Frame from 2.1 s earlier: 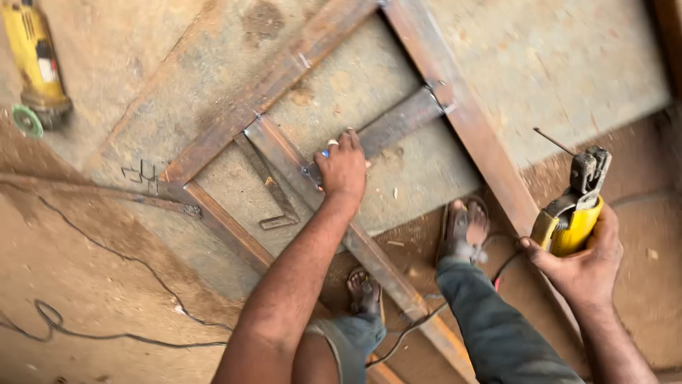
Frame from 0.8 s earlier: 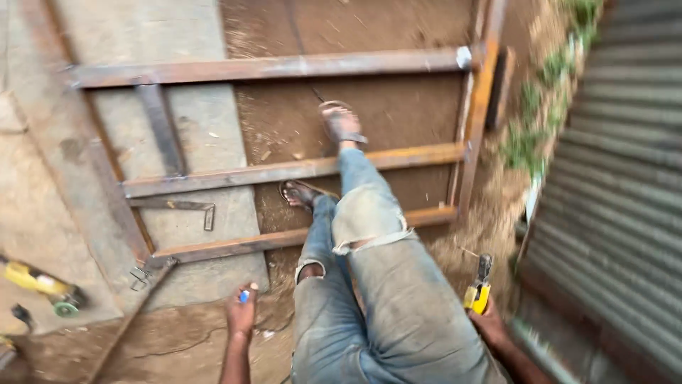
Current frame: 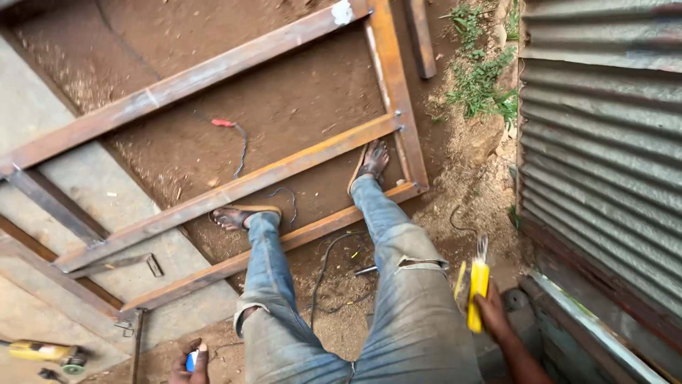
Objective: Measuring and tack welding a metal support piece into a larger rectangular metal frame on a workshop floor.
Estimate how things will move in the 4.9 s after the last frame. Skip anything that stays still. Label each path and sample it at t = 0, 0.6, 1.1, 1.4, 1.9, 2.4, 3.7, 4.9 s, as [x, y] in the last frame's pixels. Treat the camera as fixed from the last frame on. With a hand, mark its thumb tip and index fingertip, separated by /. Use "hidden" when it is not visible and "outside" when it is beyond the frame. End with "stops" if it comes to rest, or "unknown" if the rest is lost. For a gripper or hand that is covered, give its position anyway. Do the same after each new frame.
yellow welding electrode holder: [477, 286] [515, 158] [483, 103] [480, 93] stops
blue and white tape measure: [194, 361] [353, 264] [336, 221] [351, 226] [291, 254] [335, 194] [334, 118] hidden
short steel tube support piece: [421, 35] [421, 35] [421, 35] [421, 35] [421, 35] [421, 35] [349, 108] [325, 116]
left hand: [208, 343]/[203, 339] [360, 261]/[353, 254] [343, 216]/[338, 213] [357, 222]/[355, 220] [301, 247]/[293, 243] [342, 189]/[336, 183] [352, 117]/[339, 114] [328, 122]/[323, 123]
right hand: [475, 295]/[479, 277] [501, 186]/[510, 159] [470, 123]/[480, 109] [457, 130]/[457, 126] [401, 173]/[401, 171] [424, 130]/[425, 131] [361, 122]/[353, 115] [345, 167]/[340, 122]

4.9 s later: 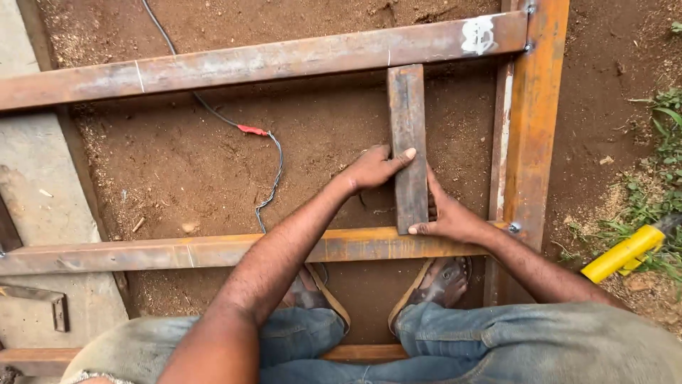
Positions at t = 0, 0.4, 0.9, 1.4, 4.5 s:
short steel tube support piece: [408, 149] [407, 146] [409, 149] [407, 143] [436, 127]
left hand: [412, 154]/[402, 156] [411, 154]/[400, 156] [413, 153]/[404, 155] [410, 146]/[403, 146] [135, 60]/[149, 60]
right hand: [409, 231]/[428, 161] [408, 230]/[428, 162] [414, 229]/[433, 161] [415, 223]/[433, 156] [503, 116]/[488, 89]

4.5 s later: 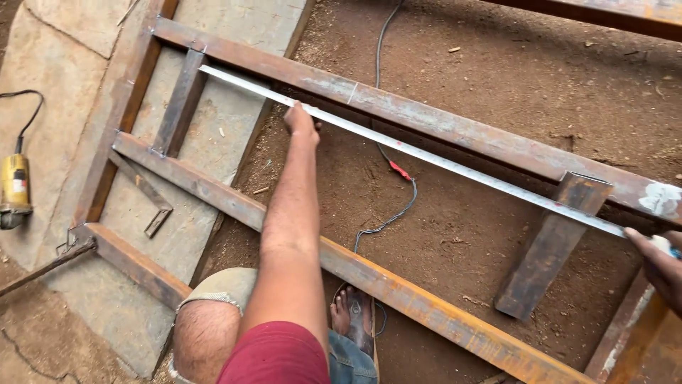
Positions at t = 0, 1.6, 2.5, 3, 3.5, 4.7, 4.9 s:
blue and white tape measure: [666, 247] hidden [587, 215] [576, 218] [626, 204] [578, 224] [579, 224]
short steel tube support piece: [552, 246] [527, 245] [486, 234] [484, 237] [527, 224] [489, 251] [488, 252]
left hand: [296, 103]/[305, 105] [541, 281]/[502, 224] [508, 267]/[471, 220] [504, 268]/[466, 221] [540, 266]/[497, 215] [509, 285]/[470, 237] [507, 284]/[467, 238]

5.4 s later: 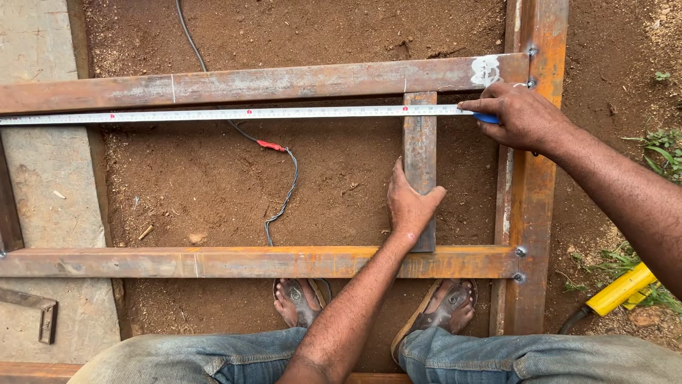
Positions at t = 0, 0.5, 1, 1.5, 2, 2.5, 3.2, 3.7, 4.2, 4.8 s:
blue and white tape measure: [489, 115] [487, 115] [485, 113] [520, 104] [573, 115] [561, 114] [424, 35] [308, 114] [313, 108] [309, 104]
short steel tube support piece: [420, 171] [419, 170] [417, 170] [415, 172] [413, 172] [410, 167] [412, 164] [409, 157] [401, 157] [398, 157]
left hand: [440, 191]/[398, 159] [438, 190]/[396, 158] [437, 191]/[396, 158] [434, 191]/[392, 159] [432, 191]/[391, 159] [429, 186]/[389, 153] [431, 181]/[392, 151] [429, 174]/[390, 143] [422, 175]/[385, 144] [418, 176]/[380, 145]
right hand: [481, 126]/[465, 108] [479, 125]/[463, 107] [478, 124]/[461, 107] [505, 117]/[492, 96] [556, 129]/[558, 103] [546, 116]/[548, 95] [453, 2]/outside [337, 104]/[330, 100] [337, 96]/[330, 91] [336, 93]/[327, 87]

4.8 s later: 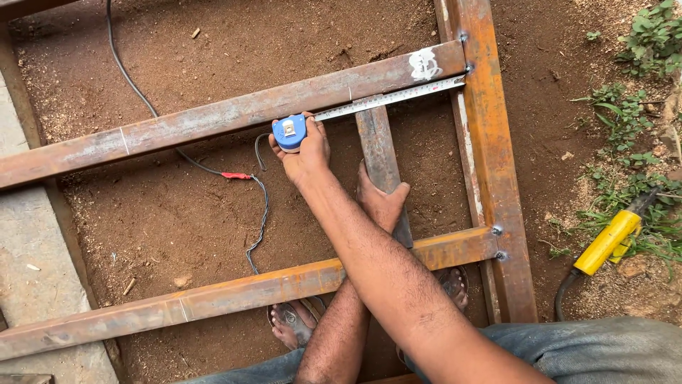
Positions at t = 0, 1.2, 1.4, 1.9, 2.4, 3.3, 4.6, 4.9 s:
blue and white tape measure: [289, 131] [282, 133] [282, 134] [282, 135] [280, 136] [283, 134] [297, 92] [492, 130]
left hand: [405, 186]/[364, 161] [404, 186]/[367, 159] [404, 186]/[367, 159] [406, 186]/[366, 160] [406, 187]/[365, 161] [408, 187]/[368, 160] [411, 188]/[368, 158] [397, 192]/[353, 170]
right hand: [313, 117]/[305, 113] [309, 119]/[301, 116] [308, 119]/[300, 116] [309, 118]/[301, 116] [310, 119]/[301, 117] [312, 118]/[302, 116] [333, 67]/[310, 65] unknown

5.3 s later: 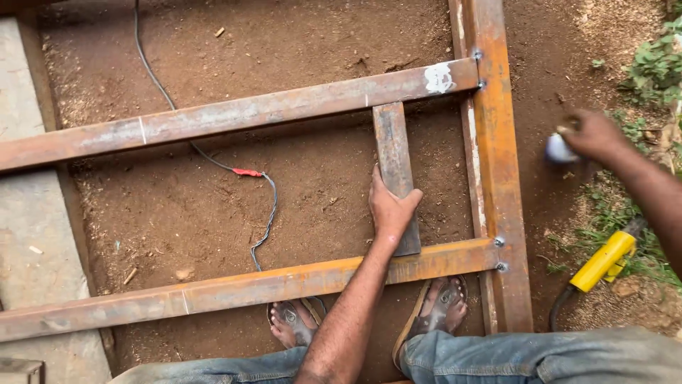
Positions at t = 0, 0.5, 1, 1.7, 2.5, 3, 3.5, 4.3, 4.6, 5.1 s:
yellow welding electrode holder: [608, 257] [608, 257] [608, 257] [608, 257] [620, 257] [652, 245] [600, 221] [427, 141] [430, 143] [435, 147]
blue and white tape measure: [563, 147] [575, 187] stops
short steel tube support piece: [396, 177] [390, 185] [393, 190] [391, 192] [378, 188] [392, 169] [386, 173] [382, 171] [385, 175] [386, 176]
left hand: [415, 192]/[373, 165] [409, 197]/[370, 168] [412, 204]/[371, 174] [408, 208]/[370, 176] [405, 204]/[363, 176] [412, 191]/[371, 160] [407, 191]/[367, 160] stops
right hand: [560, 119]/[565, 115] [393, 114]/[391, 124] [392, 114]/[385, 131] [391, 115]/[384, 134] [629, 226]/[644, 240] [630, 247]/[645, 250] unknown

